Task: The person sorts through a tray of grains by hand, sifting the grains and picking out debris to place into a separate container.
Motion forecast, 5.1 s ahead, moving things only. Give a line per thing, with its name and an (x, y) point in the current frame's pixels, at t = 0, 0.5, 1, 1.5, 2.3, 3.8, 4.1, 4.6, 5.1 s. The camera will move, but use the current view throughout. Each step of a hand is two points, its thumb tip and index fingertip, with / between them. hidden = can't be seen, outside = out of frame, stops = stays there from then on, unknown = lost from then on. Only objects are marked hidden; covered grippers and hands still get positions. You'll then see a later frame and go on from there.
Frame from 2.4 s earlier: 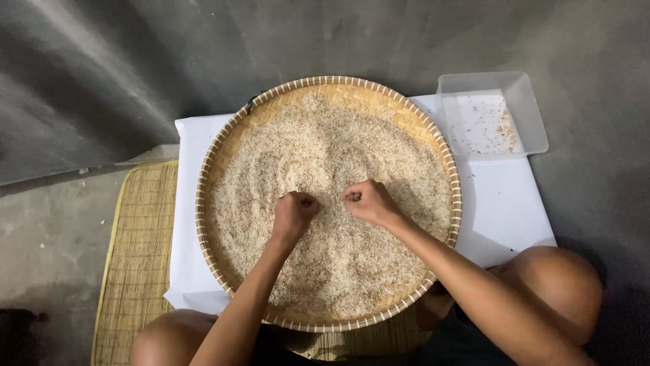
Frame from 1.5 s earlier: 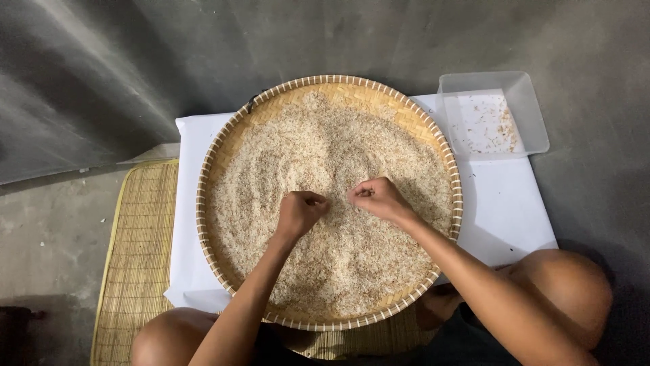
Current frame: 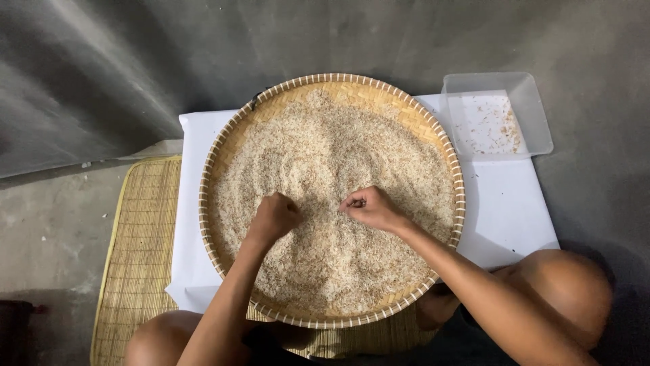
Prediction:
left hand: (296, 219)/(300, 221) (305, 194)/(312, 199) (305, 215)/(299, 219) (298, 188)/(301, 193) (323, 204)/(321, 202) (319, 208)/(316, 208) (314, 203)/(318, 202) (306, 193)/(310, 193) (312, 202)/(307, 202)
right hand: (346, 214)/(339, 212) (342, 224)/(343, 224) (357, 197)/(347, 192) (348, 202)/(342, 198) (357, 185)/(346, 180) (352, 201)/(342, 197) (352, 202)/(342, 199) (354, 209)/(348, 208) (357, 193)/(353, 192)

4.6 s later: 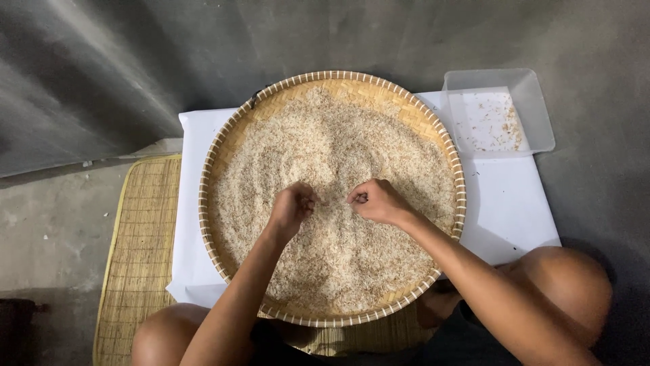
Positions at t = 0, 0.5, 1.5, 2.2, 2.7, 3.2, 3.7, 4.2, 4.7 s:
left hand: (308, 191)/(312, 192) (314, 200)/(309, 201) (306, 189)/(317, 193) (327, 193)/(327, 192) (332, 183)/(331, 172) (313, 166)/(318, 165) (313, 165)/(321, 178) (446, 106)/(444, 124) (454, 112)/(446, 116)
right hand: (356, 208)/(350, 207) (359, 192)/(355, 190) (343, 207)/(339, 201) (360, 181)/(355, 176) (361, 189)/(353, 182) (361, 212)/(354, 209) (358, 190)/(362, 202) (487, 106)/(481, 125) (477, 119)/(469, 111)

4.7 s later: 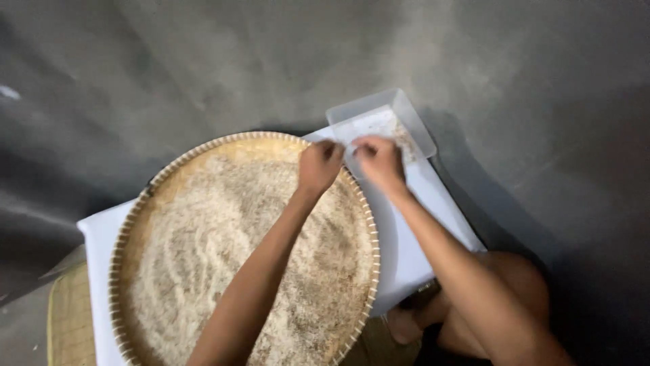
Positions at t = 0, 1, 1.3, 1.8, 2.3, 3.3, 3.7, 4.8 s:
pile of rice grains: (244, 258) (241, 279) (244, 276) (256, 275) (243, 279) (246, 277) (243, 278) (249, 271)
left hand: (340, 149)/(338, 153) (173, 213)/(171, 203) (206, 192)/(210, 185) (227, 220)/(245, 217) outside/(270, 317) (176, 281)/(173, 268) (217, 284)/(205, 272) (232, 244)/(247, 212)
right hand: (360, 150)/(352, 145) (269, 177)/(268, 164) (244, 185)/(243, 181) (267, 205)/(271, 202) (324, 340)/(281, 293) (305, 226)/(312, 199) (276, 255)/(288, 231) (283, 230)/(256, 205)

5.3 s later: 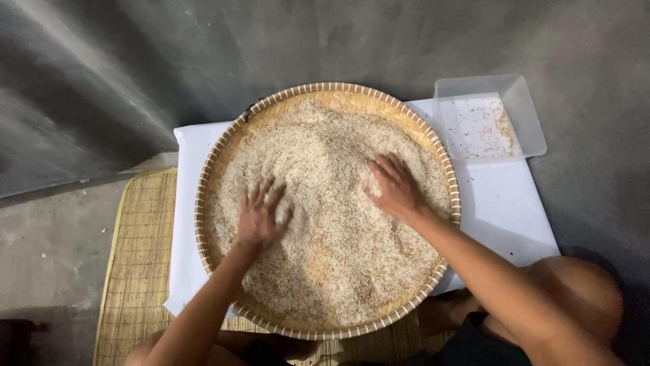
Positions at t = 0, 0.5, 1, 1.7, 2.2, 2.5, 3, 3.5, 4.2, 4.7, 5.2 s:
pile of rice grains: (328, 212) (333, 205) (335, 212) (328, 215) (329, 218) (330, 221) (328, 227) (328, 216) (332, 214) (333, 216) (332, 222)
left hand: (293, 205)/(287, 186) (302, 200)/(281, 172) (294, 189)/(283, 168) (275, 146)/(268, 132) (298, 121)/(307, 119) (290, 135)/(313, 145) (333, 281)/(331, 231) (326, 252)/(339, 200) (298, 219)/(282, 180) (317, 203)/(293, 173) (330, 173)/(310, 154)
right hand: (366, 189)/(369, 161) (375, 181)/(389, 154) (372, 181)/(369, 176) (346, 130)/(352, 114) (322, 120)/(313, 115) (336, 140)/(332, 146) (359, 247)/(346, 213) (362, 232)/(334, 193) (370, 192)/(378, 157) (347, 191)/(365, 153) (345, 175)/(349, 153)

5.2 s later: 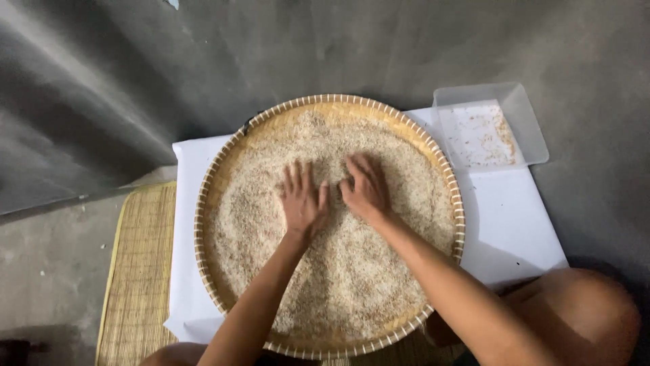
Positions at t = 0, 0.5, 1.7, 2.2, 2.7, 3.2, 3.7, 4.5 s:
left hand: (327, 179)/(308, 159) (334, 207)/(323, 179) (335, 228)/(334, 193) (324, 201)/(317, 173) (337, 235)/(328, 196) (321, 227)/(308, 200) (315, 215)/(316, 212) (326, 222)/(325, 223)
right hand: (343, 181)/(346, 158) (348, 200)/(349, 178) (338, 221)/(333, 195) (348, 193)/(342, 169) (332, 236)/(327, 203) (353, 214)/(355, 187) (348, 213)/(348, 213) (347, 205)/(340, 202)

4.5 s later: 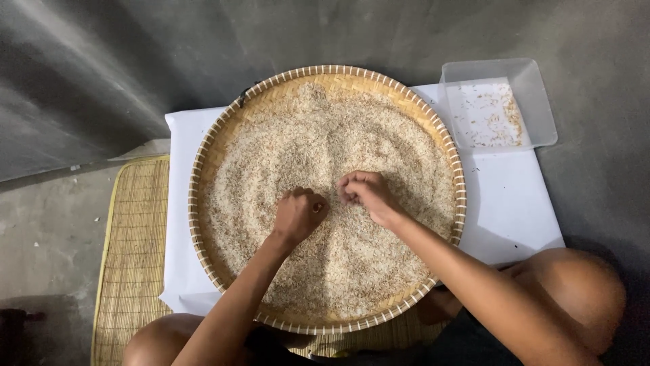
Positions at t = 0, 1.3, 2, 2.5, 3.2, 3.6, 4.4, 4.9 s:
left hand: (324, 206)/(323, 207) (312, 214)/(312, 211) (290, 200)/(298, 200) (312, 232)/(313, 230) (302, 206)/(301, 210) (305, 216)/(308, 214) (296, 197)/(301, 194) (330, 213)/(334, 210)
right hand: (345, 188)/(339, 185) (323, 205)/(325, 204) (326, 227)/(324, 226) (334, 205)/(327, 204) (341, 194)/(334, 190) (339, 194)/(329, 190) (344, 227)/(348, 228) (362, 195)/(357, 193)

